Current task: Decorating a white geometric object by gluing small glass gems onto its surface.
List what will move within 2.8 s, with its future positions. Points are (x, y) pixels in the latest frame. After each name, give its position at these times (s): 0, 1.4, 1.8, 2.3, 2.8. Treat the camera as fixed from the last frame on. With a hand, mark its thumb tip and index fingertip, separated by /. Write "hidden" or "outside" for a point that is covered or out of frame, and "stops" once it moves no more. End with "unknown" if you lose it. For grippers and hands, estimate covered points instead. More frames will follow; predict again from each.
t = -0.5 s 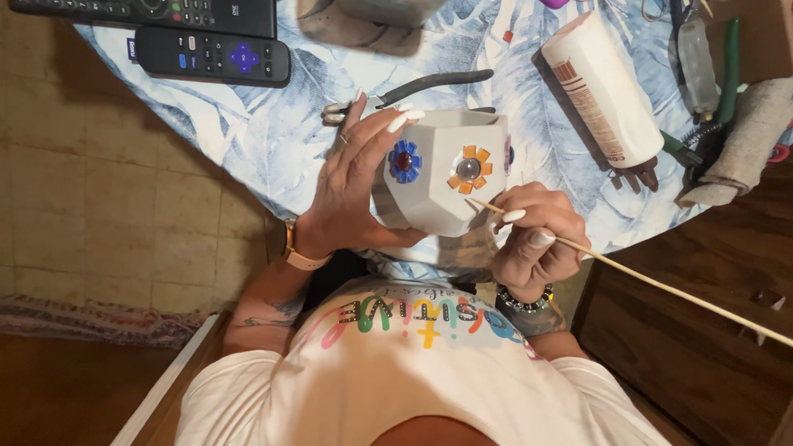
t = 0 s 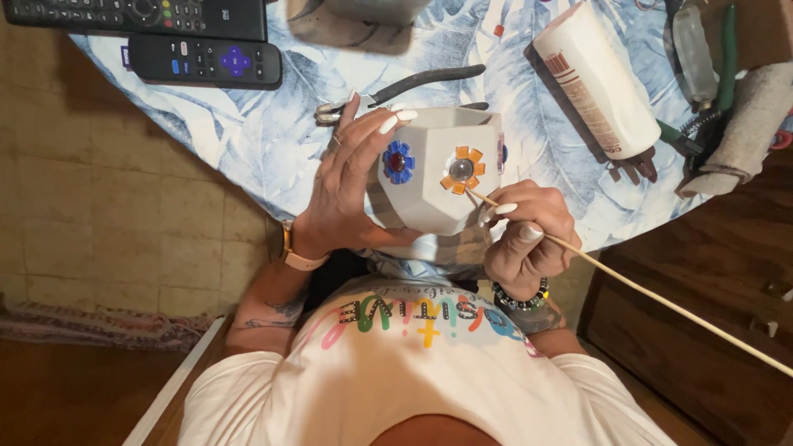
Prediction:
long wooden skewer: (629, 284) (625, 300) (625, 308) (627, 282) (644, 287)
right hand: (534, 228)/(506, 210) (527, 236)/(501, 218) (517, 232)/(496, 216) (539, 232)/(510, 220) (549, 231)/(509, 230)

